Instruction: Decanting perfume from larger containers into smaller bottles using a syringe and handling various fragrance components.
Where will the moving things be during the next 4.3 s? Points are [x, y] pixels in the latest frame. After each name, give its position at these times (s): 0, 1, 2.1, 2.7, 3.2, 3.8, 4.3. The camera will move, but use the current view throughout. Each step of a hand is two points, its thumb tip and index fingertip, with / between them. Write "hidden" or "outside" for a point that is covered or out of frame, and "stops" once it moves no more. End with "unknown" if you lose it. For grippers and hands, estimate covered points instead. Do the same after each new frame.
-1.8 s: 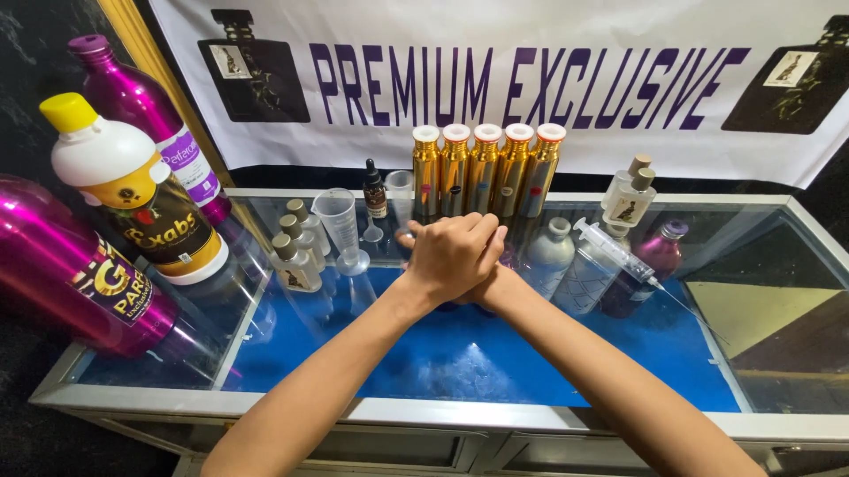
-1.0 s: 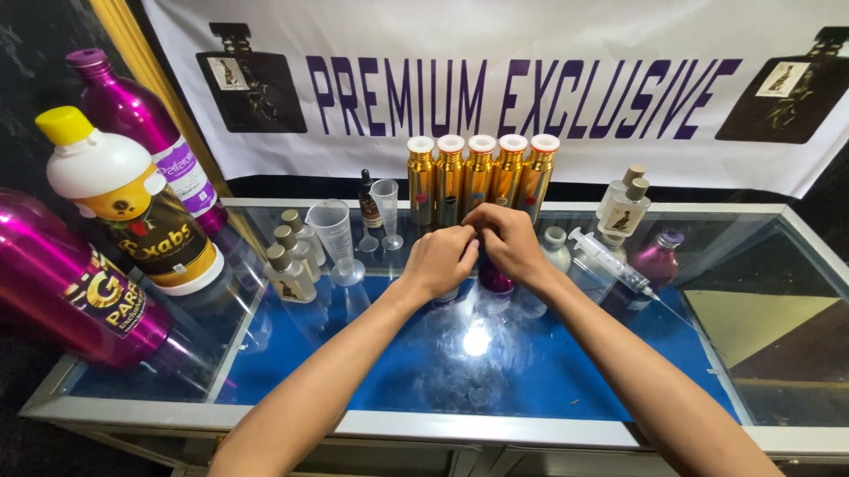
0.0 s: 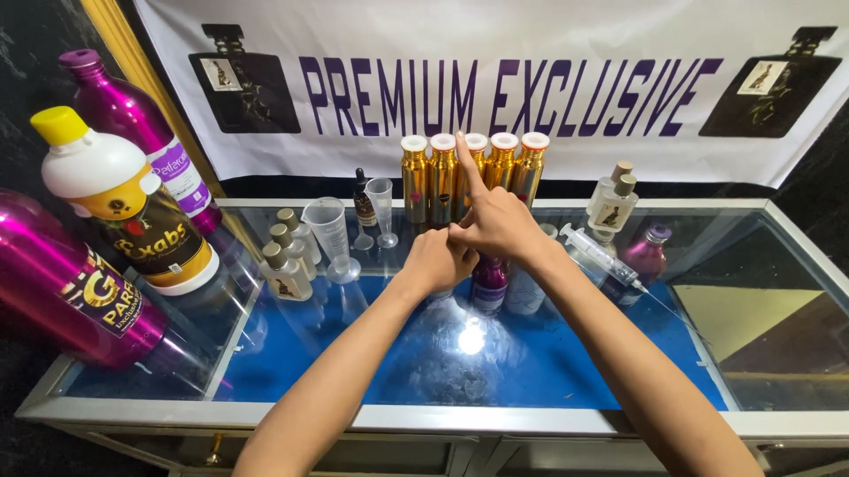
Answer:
gold metal bottle: [442, 187] [451, 209] [470, 227] stops
white and red bottle cap: [443, 142] [479, 195] [498, 190] [497, 187] [500, 187] [527, 202] [521, 227]
left hand: [472, 253]/[458, 257] [480, 254]/[458, 256] [498, 238]/[475, 210] [492, 237]/[474, 209] stops
right hand: [452, 231]/[457, 138] [471, 206]/[486, 200] [489, 188]/[493, 170] [500, 182]/[488, 156] [513, 183]/[485, 155] [520, 208]/[540, 213] [510, 234]/[534, 241]

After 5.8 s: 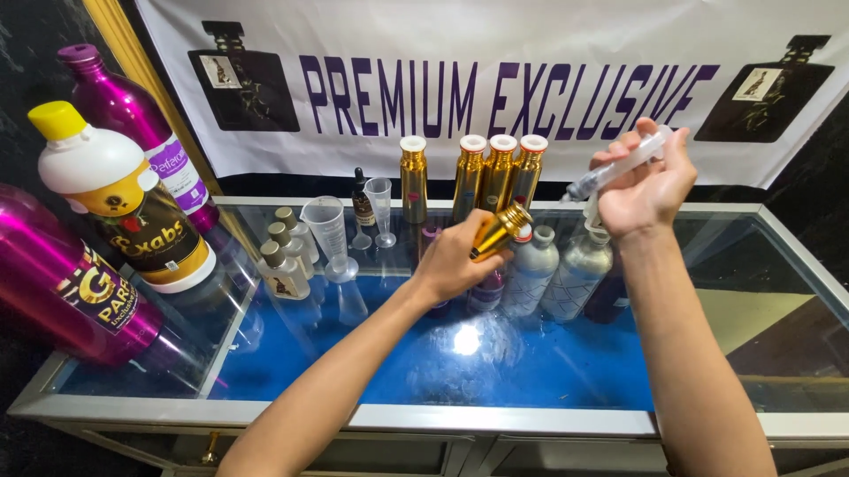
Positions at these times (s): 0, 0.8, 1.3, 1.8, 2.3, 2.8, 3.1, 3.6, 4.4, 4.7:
gold metal bottle: [487, 245] [510, 262] [509, 260] [515, 266] [513, 265] [506, 258] [478, 236] [448, 209] [440, 201] [442, 191]
clear plastic syringe with needle: [620, 166] [613, 178] [603, 177] [607, 185] [626, 182] [661, 174] [673, 175] [668, 183] [661, 180] [657, 180]
left hand: [507, 259]/[496, 232] [537, 279]/[524, 244] [536, 277]/[523, 239] [540, 285]/[530, 249] [537, 284]/[527, 245] [528, 273]/[519, 235] [504, 243]/[484, 218] [476, 218]/[441, 197] [456, 252]/[426, 244] [462, 267]/[447, 271]
right hand: [681, 128]/[640, 125] [703, 131]/[626, 141] [677, 116]/[620, 139] [694, 129]/[622, 119] [735, 134]/[646, 98] [779, 134]/[694, 109] [760, 157]/[712, 139] [755, 141]/[703, 122] [762, 134]/[694, 151] [751, 135]/[690, 149]

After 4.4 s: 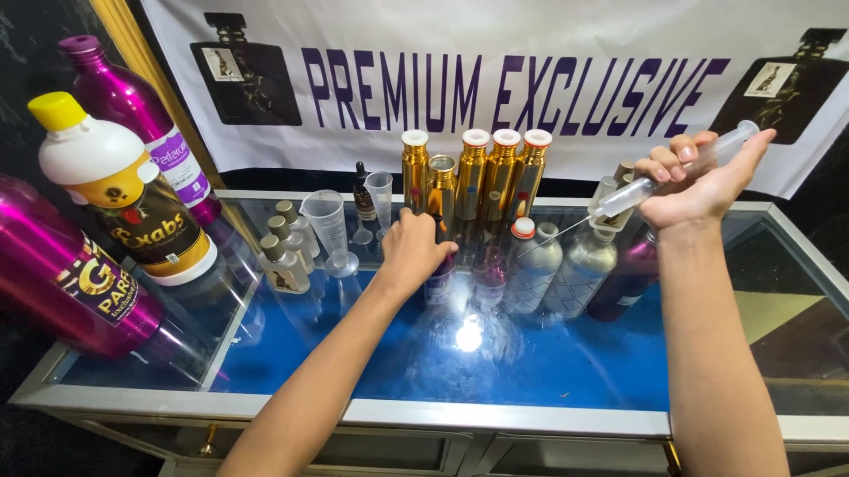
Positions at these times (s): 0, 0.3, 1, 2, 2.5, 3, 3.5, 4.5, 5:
clear plastic syringe with needle: [667, 175] [664, 175] [663, 174] [668, 168] [666, 164] [658, 160] [648, 157] [667, 169] [664, 168]
small clear measuring cup: [381, 204] [381, 204] [381, 204] [399, 203] [463, 217] [465, 211] [483, 232] stops
left hand: [457, 247]/[428, 239] [463, 262]/[448, 266] [473, 250]/[451, 225] [451, 251]/[426, 266] [466, 256]/[459, 265] [484, 222]/[467, 208] [497, 250]/[475, 244] [486, 211]/[501, 230] [488, 214]/[499, 231]
right hand: [774, 128]/[702, 145] [762, 129]/[698, 143] [757, 127]/[696, 142] [747, 128]/[702, 141] [679, 153]/[698, 150] [666, 147]/[694, 145] [675, 122]/[671, 117] [786, 136]/[692, 168] [774, 134]/[691, 168]

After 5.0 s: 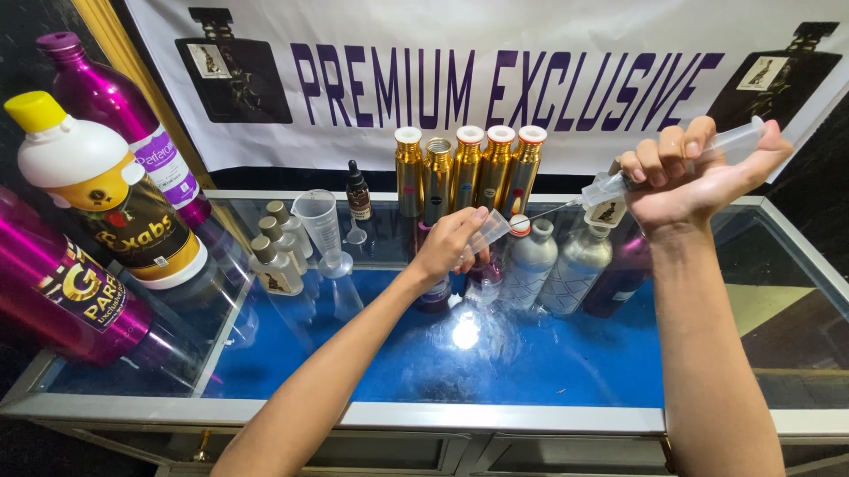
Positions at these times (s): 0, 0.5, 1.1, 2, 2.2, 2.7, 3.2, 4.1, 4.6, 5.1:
small clear measuring cup: [484, 235] [485, 235] [483, 232] [480, 229] [482, 231] [513, 252] [518, 255] [484, 235] stops
left hand: [484, 213]/[496, 229] [487, 214]/[497, 232] [502, 239]/[499, 232] [489, 249]/[487, 222] [488, 266]/[488, 252] [497, 289]/[506, 270] [502, 294]/[510, 276] [489, 271]/[486, 258] [470, 284]/[456, 270] [474, 296]/[490, 269]
right hand: [773, 129]/[689, 164] [761, 130]/[692, 164] [761, 131]/[697, 160] [781, 140]/[712, 131] [781, 136]/[707, 130] [748, 121]/[682, 109] [759, 125]/[683, 79] [776, 148]/[718, 152] stops

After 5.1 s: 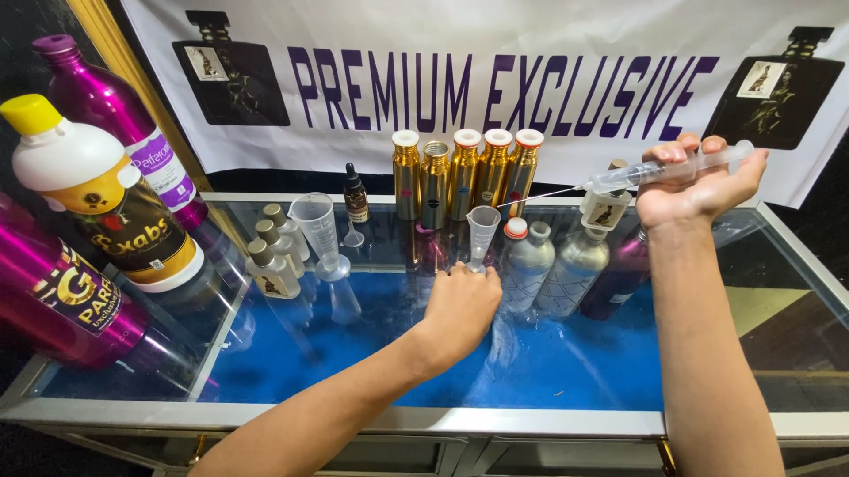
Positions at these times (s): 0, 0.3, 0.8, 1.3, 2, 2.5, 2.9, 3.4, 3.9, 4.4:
gold metal bottle: [434, 184] [434, 184] [434, 184] [439, 184] [459, 220] [463, 253] [462, 253] [462, 254] [460, 253] [465, 258]
small clear measuring cup: [480, 237] [459, 232] [376, 207] stops
left hand: [471, 298]/[487, 272] [463, 298]/[465, 288] [403, 265]/[411, 268] [428, 206]/[436, 148] [490, 225]/[475, 200] [500, 237]/[498, 233] [501, 239]/[501, 233] [502, 238]/[486, 249] [498, 232]/[483, 249] [503, 236]/[488, 253]
right hand: [763, 153]/[709, 152] [761, 153]/[707, 154] [750, 154]/[698, 151] [746, 134]/[700, 129] [726, 143]/[700, 143] [774, 135]/[682, 131] [761, 140]/[695, 157] [737, 143]/[700, 157] [737, 133]/[696, 143] [742, 130]/[686, 113]

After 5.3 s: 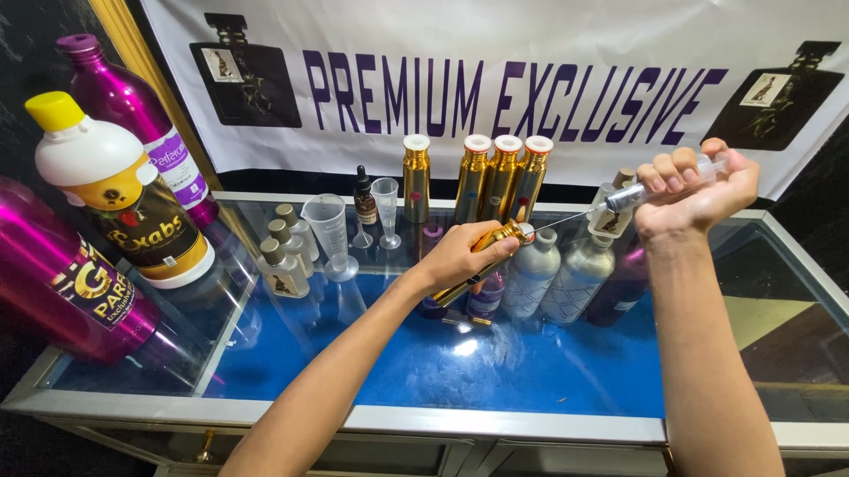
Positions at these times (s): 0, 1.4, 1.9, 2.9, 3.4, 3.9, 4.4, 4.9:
gold metal bottle: [478, 262] [457, 246] [458, 246] [468, 256] [469, 253] [475, 249] [462, 228] [450, 196]
white and red bottle cap: [527, 232] [527, 232] [526, 216] [511, 218] [503, 219] [506, 219] [467, 195] [453, 161]
clear plastic syringe with needle: [663, 184] hidden [618, 269] stops
left hand: [516, 245]/[500, 258] [488, 214]/[481, 235] [484, 214]/[478, 233] [502, 233]/[495, 243] [507, 259]/[497, 246] [511, 263]/[500, 246] [489, 228]/[462, 180] [540, 280]/[545, 249]
right hand: [720, 156]/[705, 159] [546, 225]/[545, 213] [512, 219]/[507, 209] [504, 202]/[499, 188] [497, 217]/[501, 218] [502, 203]/[513, 225] [451, 263]/[467, 249] [451, 250]/[467, 237]

